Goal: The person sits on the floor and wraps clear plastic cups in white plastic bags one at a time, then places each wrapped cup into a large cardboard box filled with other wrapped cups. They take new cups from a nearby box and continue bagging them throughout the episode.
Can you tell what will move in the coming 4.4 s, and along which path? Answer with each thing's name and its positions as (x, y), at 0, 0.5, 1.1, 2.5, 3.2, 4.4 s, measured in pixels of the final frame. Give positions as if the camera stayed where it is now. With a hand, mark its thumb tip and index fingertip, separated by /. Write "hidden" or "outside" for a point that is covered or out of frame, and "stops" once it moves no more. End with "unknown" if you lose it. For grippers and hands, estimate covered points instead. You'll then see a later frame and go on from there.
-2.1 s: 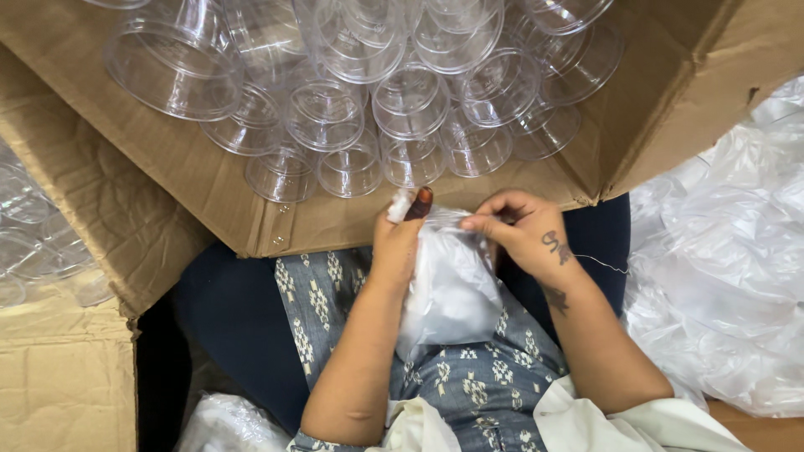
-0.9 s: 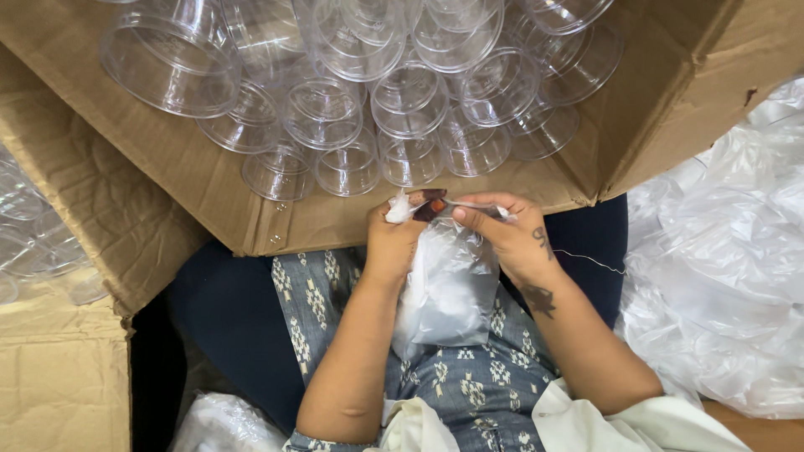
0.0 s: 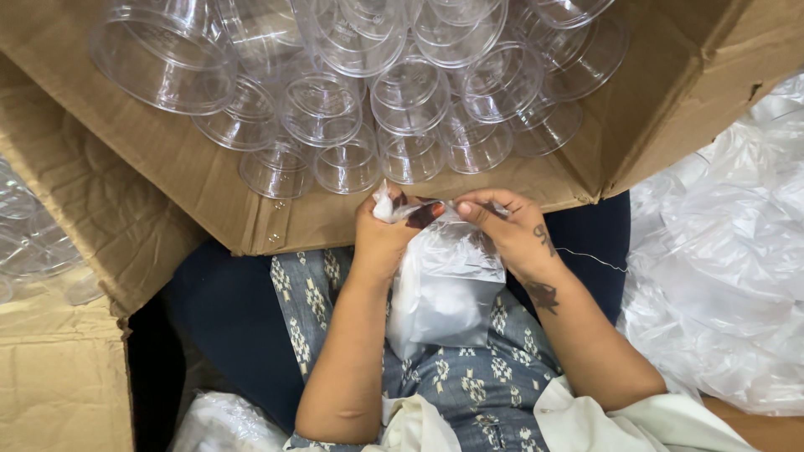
thin plastic bag: (452, 266) (452, 271) (445, 259) (456, 241) (478, 260) hidden
clear plastic cup: hidden hidden hidden (457, 206) (481, 239) hidden
left hand: (437, 214)/(413, 204) (436, 211)/(437, 198) (393, 195)/(415, 203) (395, 195)/(396, 150) (414, 194)/(430, 186) (459, 225)/(452, 210)
right hand: (464, 208)/(461, 202) (460, 213)/(458, 213) (535, 165)/(508, 199) (480, 163)/(499, 182) (495, 201)/(493, 190) (486, 247)/(493, 194)

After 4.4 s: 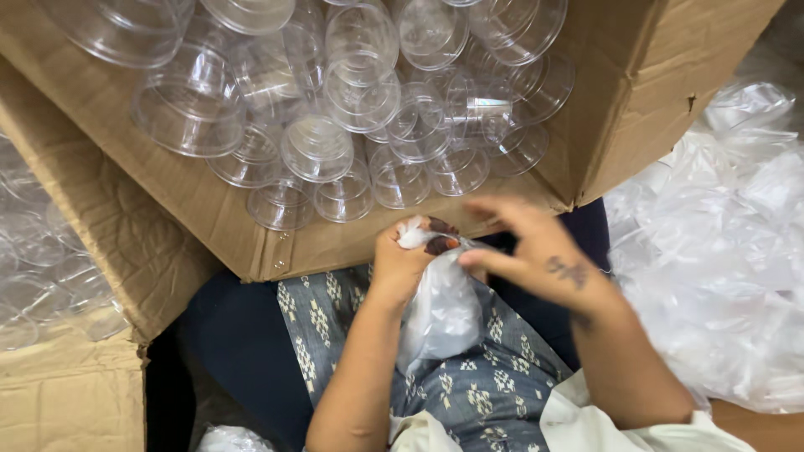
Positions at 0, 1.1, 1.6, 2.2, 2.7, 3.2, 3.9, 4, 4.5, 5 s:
bunch of white plastic bags: (440, 304) (451, 274) (459, 284) (455, 293) (460, 288) (412, 252) (447, 314) (445, 314) (440, 314) (441, 305)
thin plastic bag: hidden (461, 207) (482, 221) (629, 229) hidden hidden hidden hidden hidden hidden
clear plastic cup: (459, 169) (464, 178) (488, 221) (628, 240) hidden hidden hidden hidden hidden hidden
thin plastic bag: hidden hidden hidden hidden hidden hidden hidden hidden (447, 238) (430, 248)
left hand: (450, 242)/(443, 229) (419, 160)/(411, 150) (448, 186)/(437, 160) (453, 240)/(441, 195) (440, 256)/(435, 191) (397, 252)/(399, 205) (426, 228)/(420, 216) (419, 223)/(414, 215) (426, 233)/(416, 215) (410, 218)/(410, 212)
right hand: (473, 255)/(474, 208) (512, 140)/(513, 141) (541, 170)/(521, 167) (750, 185)/(706, 206) (487, 267)/(506, 194) (417, 292)/(404, 287) (430, 239)/(436, 234) (432, 236)/(439, 235) (465, 226)/(465, 221) (437, 220)/(436, 224)

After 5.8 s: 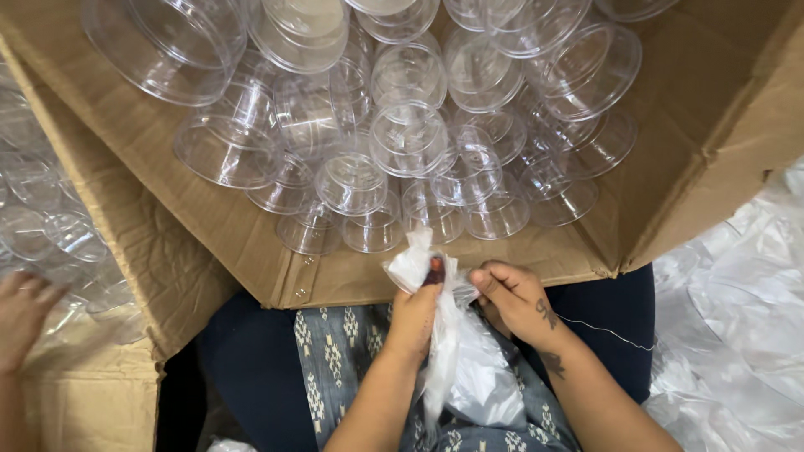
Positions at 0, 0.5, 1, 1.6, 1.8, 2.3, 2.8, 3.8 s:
bunch of white plastic bags: (467, 358) (467, 360) (464, 354) (472, 363) (467, 364) (469, 361) (467, 346) (455, 369)
thin plastic bag: (461, 291) (462, 293) (469, 285) (465, 299) (476, 291) (479, 290) (462, 289) (444, 293)
left hand: (443, 279)/(443, 262) (444, 283)/(439, 265) (430, 292)/(425, 265) (444, 289)/(433, 260) (462, 299)/(446, 263) (450, 300)/(446, 274) (440, 287)/(418, 249) (420, 308)/(418, 276)
right hand: (475, 276)/(476, 294) (484, 282)/(486, 304) (488, 282)/(481, 268) (475, 281)/(475, 290) (484, 269)/(484, 288) (492, 262)/(488, 283) (483, 285)/(481, 280) (526, 262)/(503, 280)

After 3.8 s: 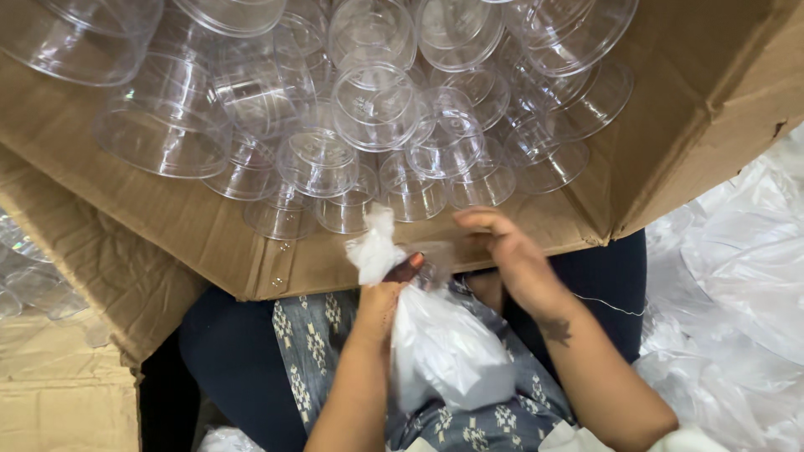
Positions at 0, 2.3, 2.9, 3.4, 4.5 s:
bunch of white plastic bags: (446, 339) (301, 196) (309, 237) (349, 246) (361, 254)
clear plastic cup: hidden hidden (302, 167) (387, 214) hidden
clear plastic cup: hidden hidden hidden (463, 178) (473, 235)
left hand: (407, 281)/(403, 248) (272, 140)/(142, 147) (344, 202)/(293, 150) (395, 255)/(352, 169) (386, 256)/(353, 223)

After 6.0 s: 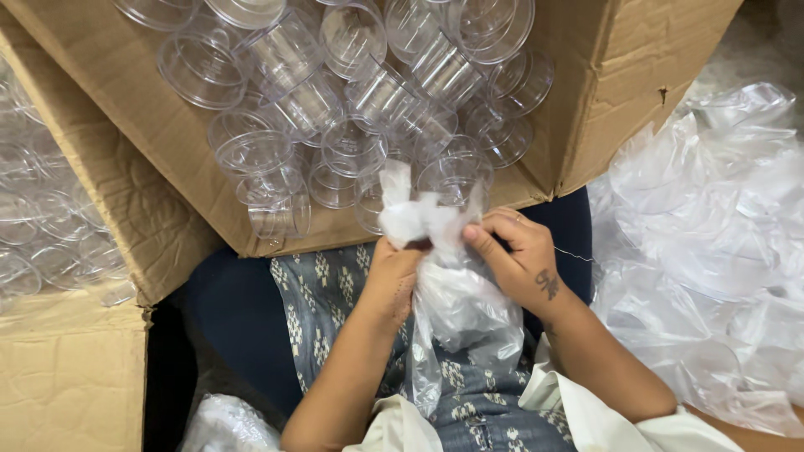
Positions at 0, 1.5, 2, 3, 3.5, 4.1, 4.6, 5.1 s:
bunch of white plastic bags: (452, 295) (469, 305) (469, 304) (475, 306) (455, 307) (456, 281) (451, 296) (452, 300)
thin plastic bag: hidden hidden (463, 267) (463, 230) (506, 284) (785, 242) hidden hidden
clear plastic cup: (452, 188) (452, 188) (452, 188) (454, 204) (498, 269) (778, 246) hidden hidden
left hand: (432, 237)/(433, 213) (442, 236)/(443, 226) (451, 243)/(450, 234) (429, 252)/(423, 225) (441, 246)/(436, 226) (432, 266)/(427, 203) (427, 243)/(421, 224) (432, 241)/(424, 224)
right hand: (469, 238)/(478, 243) (499, 218)/(490, 225) (468, 244)/(468, 247) (479, 200)/(484, 192) (526, 207)/(514, 207) (787, 206)/outside (465, 238)/(473, 206) (451, 240)/(457, 211)

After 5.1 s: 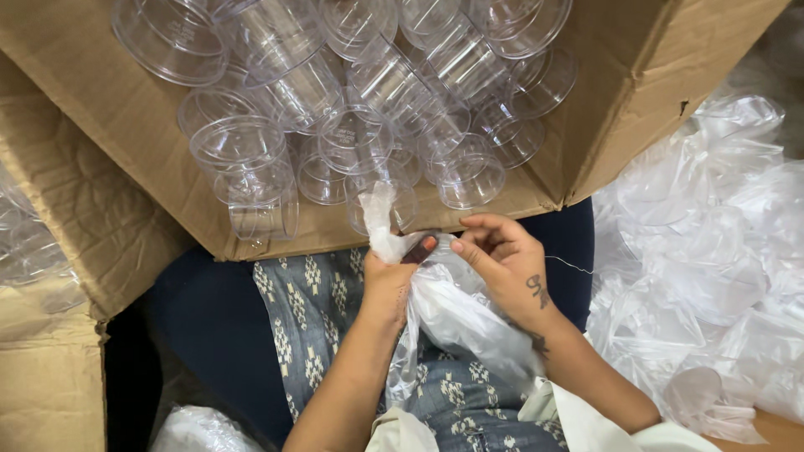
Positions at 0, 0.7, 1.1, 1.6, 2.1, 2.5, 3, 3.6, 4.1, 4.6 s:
bunch of white plastic bags: (452, 311) (453, 312) (451, 317) (449, 320) (452, 320) (455, 327) (451, 315) (459, 316) (449, 320) (464, 292)
thin plastic bag: (450, 261) (444, 267) (464, 267) (458, 270) (465, 274) (457, 274) (476, 258) (464, 256) (469, 277) (788, 227)
clear plastic cup: (469, 176) (469, 176) (469, 176) (469, 176) (469, 176) (469, 176) (469, 176) (466, 208) (473, 268) (788, 235)
left hand: (434, 248)/(424, 227) (427, 249)/(424, 243) (438, 249)/(432, 240) (405, 263)/(410, 234) (429, 253)/(413, 236) (425, 253)/(425, 248) (420, 248)/(415, 240) (423, 245)/(416, 214) (419, 248)/(417, 234) (430, 264)/(413, 197)
right hand: (455, 248)/(461, 216) (454, 247)/(457, 253) (493, 222)/(468, 241) (492, 222)/(466, 247) (494, 231)/(480, 252) (466, 247)/(459, 255) (507, 217)/(526, 224) (491, 220)/(503, 185) (507, 219)/(478, 226) outside

